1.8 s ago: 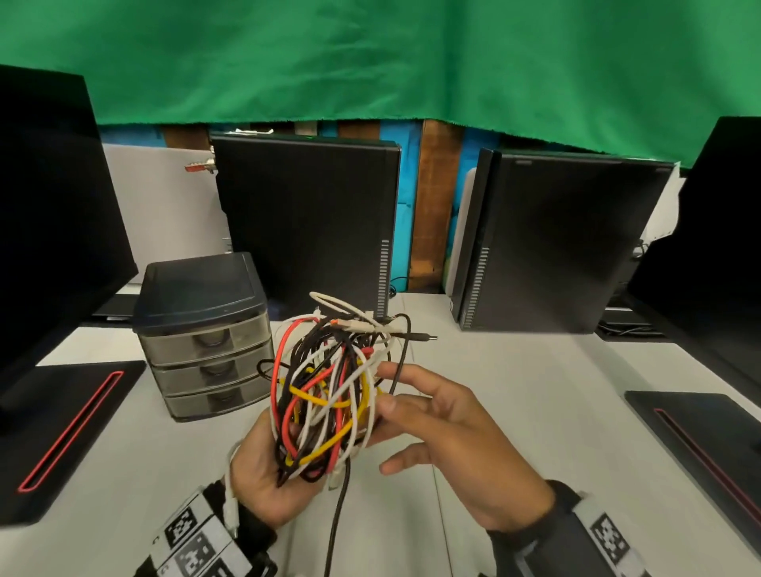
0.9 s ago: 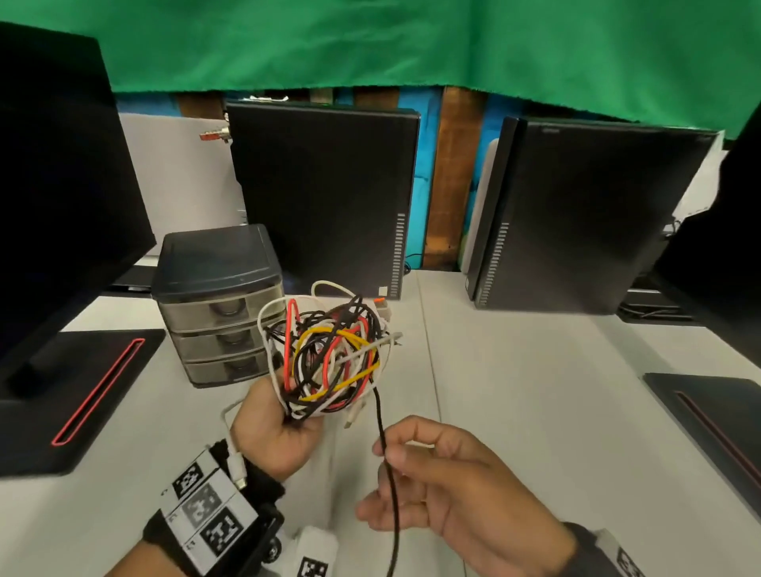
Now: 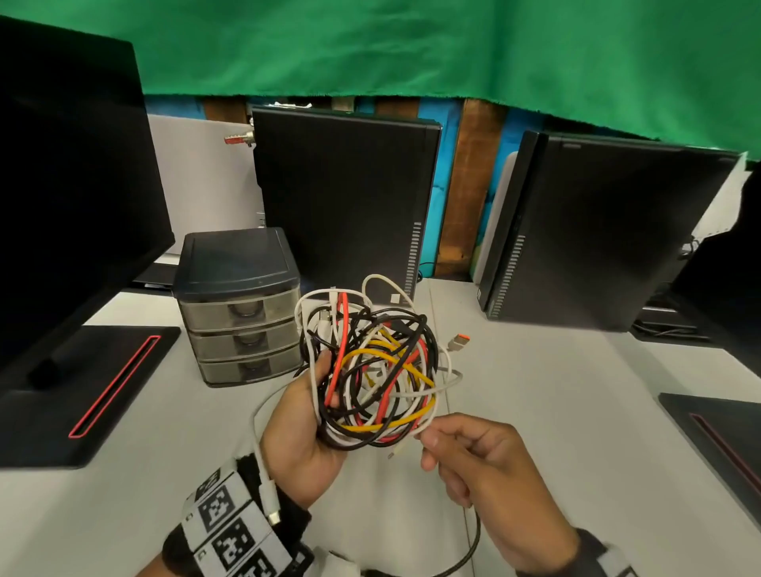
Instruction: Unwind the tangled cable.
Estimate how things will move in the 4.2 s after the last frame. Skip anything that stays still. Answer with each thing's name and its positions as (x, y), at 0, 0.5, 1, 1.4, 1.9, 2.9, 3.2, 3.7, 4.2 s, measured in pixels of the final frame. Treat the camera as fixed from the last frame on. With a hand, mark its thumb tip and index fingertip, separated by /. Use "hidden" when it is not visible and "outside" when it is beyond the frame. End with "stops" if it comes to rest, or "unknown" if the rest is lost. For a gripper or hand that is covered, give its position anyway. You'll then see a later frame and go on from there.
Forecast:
tangled bundle of multicolored cables: (371, 371) (386, 371) (397, 371) (403, 406) (406, 418) (419, 417) (417, 377) (417, 358) (401, 343)
left hand: (339, 354)/(374, 345) (346, 341)/(387, 335) (382, 380)/(393, 345) (402, 409)/(410, 364) (410, 425)/(412, 375) (438, 432)/(431, 379) (439, 393)/(430, 327) (419, 349)/(426, 314) (399, 343)/(396, 298)
right hand: (419, 434)/(413, 441) (434, 427)/(445, 441) (486, 394)/(480, 391) (444, 434)/(438, 407) (453, 430)/(426, 397) (452, 432)/(446, 429) (448, 372)/(452, 375) (542, 245)/(550, 245) (538, 194)/(541, 256)

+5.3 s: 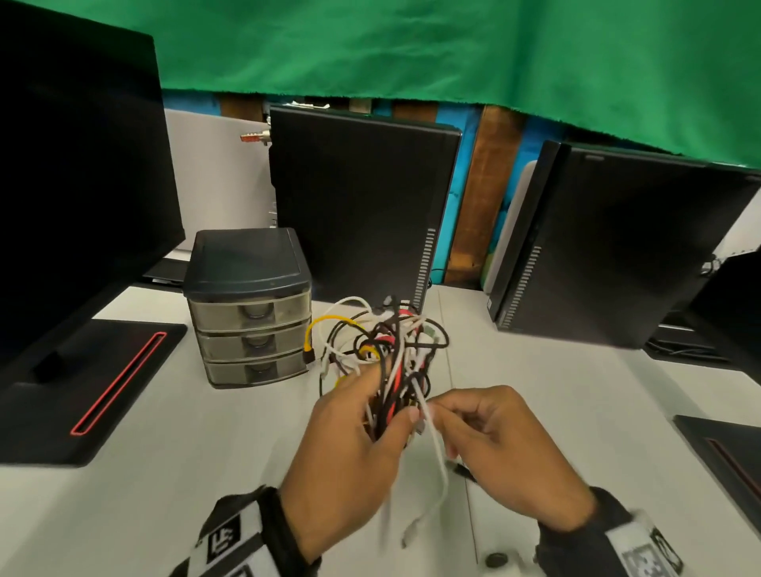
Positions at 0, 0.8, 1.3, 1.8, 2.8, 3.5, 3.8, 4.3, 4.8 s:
tangled bundle of multicolored cables: (388, 366) (400, 386) (420, 394) (434, 395) (454, 430) (438, 441) (425, 438) (410, 402) (406, 445)
left hand: (416, 406)/(423, 382) (428, 416)/(441, 376) (432, 437)/(458, 398) (414, 429)/(457, 385) (424, 430)/(465, 413) (412, 439)/(459, 428) (401, 427)/(439, 410) (389, 401)/(431, 384) (403, 505)/(459, 437)
right hand: (423, 404)/(419, 435) (450, 404)/(446, 408) (440, 436)/(438, 449) (532, 339)/(524, 351) (506, 251)/(521, 268) (438, 381)/(434, 352) (520, 240)/(510, 253) (515, 352)/(507, 334) (466, 411)/(460, 421)

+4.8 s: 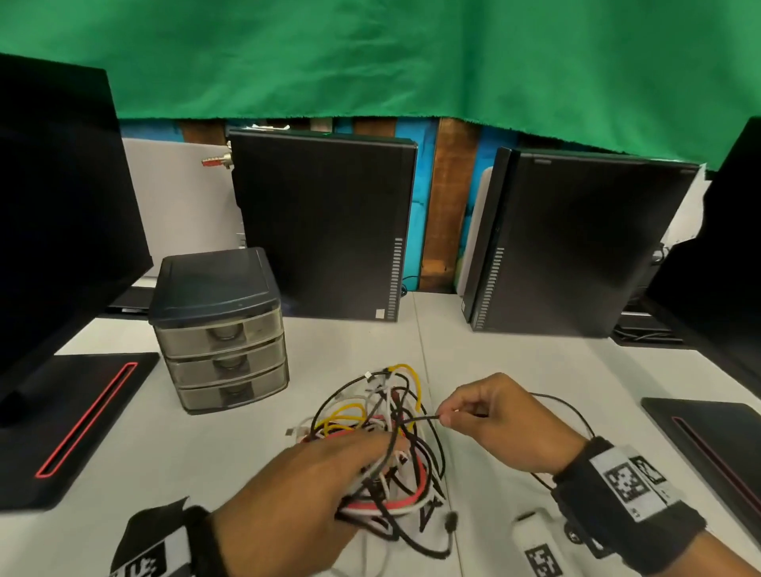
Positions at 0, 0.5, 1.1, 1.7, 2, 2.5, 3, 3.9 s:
tangled bundle of multicolored cables: (380, 452) (373, 486) (383, 469) (340, 373) (354, 379) (362, 390) (339, 376) (301, 363)
left hand: (378, 512)/(426, 439) (378, 445)/(343, 458) (375, 447)/(366, 430) (322, 375)/(334, 369) (342, 384)/(353, 379) (355, 399)/(370, 392) (334, 372)/(346, 354) (279, 391)/(309, 344)
right hand: (439, 413)/(433, 424) (425, 446)/(421, 458) (432, 436)/(429, 450) (455, 495)/(486, 537) (430, 405)/(413, 405) (405, 384)/(395, 385) (451, 352)/(479, 386) (615, 296)/(639, 345)

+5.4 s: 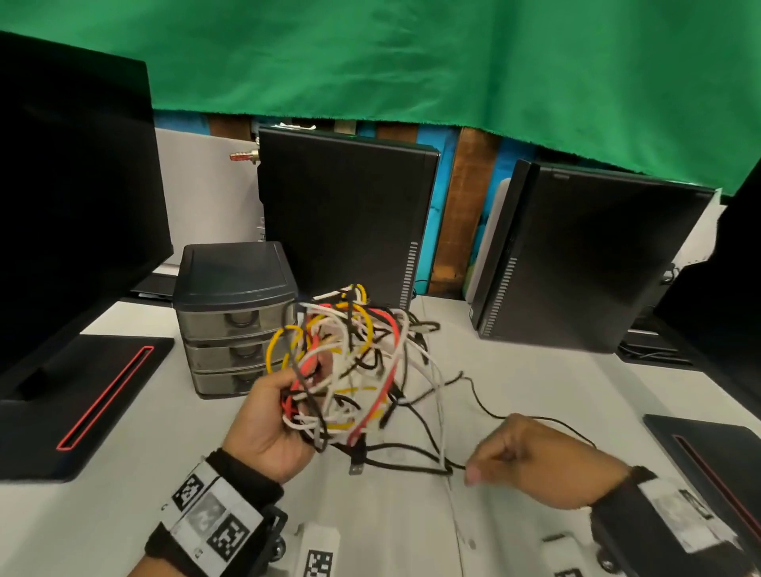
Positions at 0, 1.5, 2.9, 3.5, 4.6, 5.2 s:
tangled bundle of multicolored cables: (345, 371) (370, 389) (386, 405) (389, 395) (303, 361) (325, 382)
left hand: (328, 367)/(352, 348) (344, 369)/(357, 366) (366, 394)/(365, 385) (365, 379)/(370, 382) (279, 356)/(293, 342) (297, 372)/(321, 356)
right hand: (462, 466)/(460, 484) (478, 403)/(475, 411) (474, 392)/(482, 396) (506, 344)/(488, 352) (582, 356)/(518, 316) (397, 442)/(378, 437)

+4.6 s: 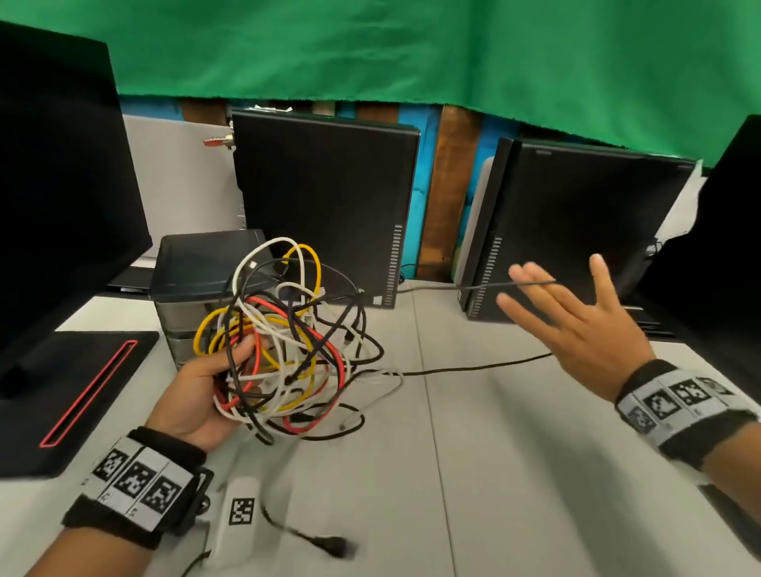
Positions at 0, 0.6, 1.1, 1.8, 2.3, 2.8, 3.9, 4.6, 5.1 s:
tangled bundle of multicolored cables: (285, 347) (309, 367) (294, 359) (302, 362) (294, 360) (306, 381) (311, 377) (333, 386) (355, 401)
left hand: (259, 343)/(274, 329) (279, 358)/(304, 342) (272, 340)/(291, 327) (276, 339)/(291, 334) (264, 337)/(286, 329) (270, 349)/(314, 345) (268, 351)/(320, 334) (293, 384)/(312, 359) (329, 383)/(327, 351)
right hand: (566, 332)/(501, 294) (383, 424)/(366, 420) (500, 378)/(507, 398) (401, 426)/(384, 389) (389, 474)/(377, 481) (414, 411)/(409, 368) (424, 401)/(412, 404) (418, 398)/(402, 404) (444, 399)/(432, 393)

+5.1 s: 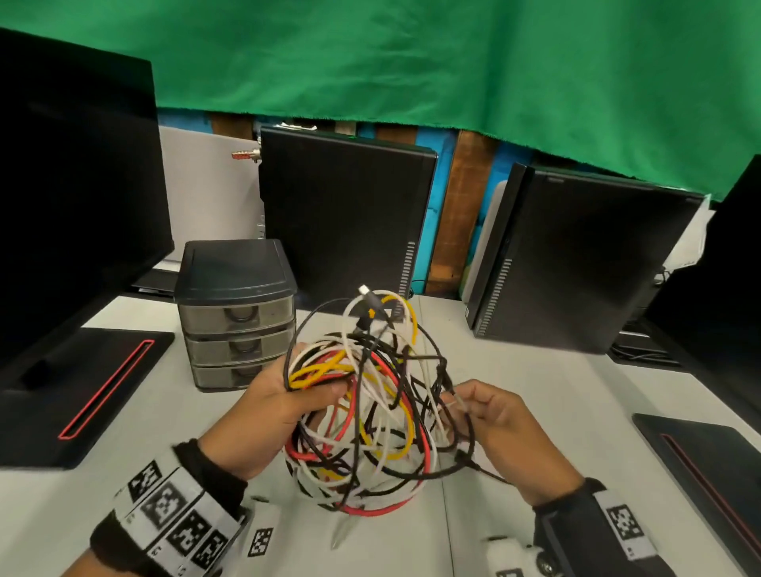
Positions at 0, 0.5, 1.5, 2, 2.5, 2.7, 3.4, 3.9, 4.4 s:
tangled bundle of multicolored cables: (366, 410) (385, 448) (376, 466) (352, 453) (332, 422) (299, 420) (274, 407) (325, 440) (336, 449)
left hand: (344, 392)/(342, 360) (390, 423)/(372, 398) (383, 437)/(378, 414) (358, 418)/(355, 402) (329, 395)/(330, 375) (306, 393)/(306, 375) (273, 376)/(269, 358) (341, 418)/(348, 393) (353, 445)/(355, 395)
right hand: (451, 414)/(440, 408) (415, 354)/(416, 370) (445, 300)/(462, 306) (470, 242)/(485, 215) (521, 216)/(551, 182) (541, 287)/(543, 192) (635, 255)/(613, 295) (444, 375)/(439, 358) (423, 372)/(415, 386)

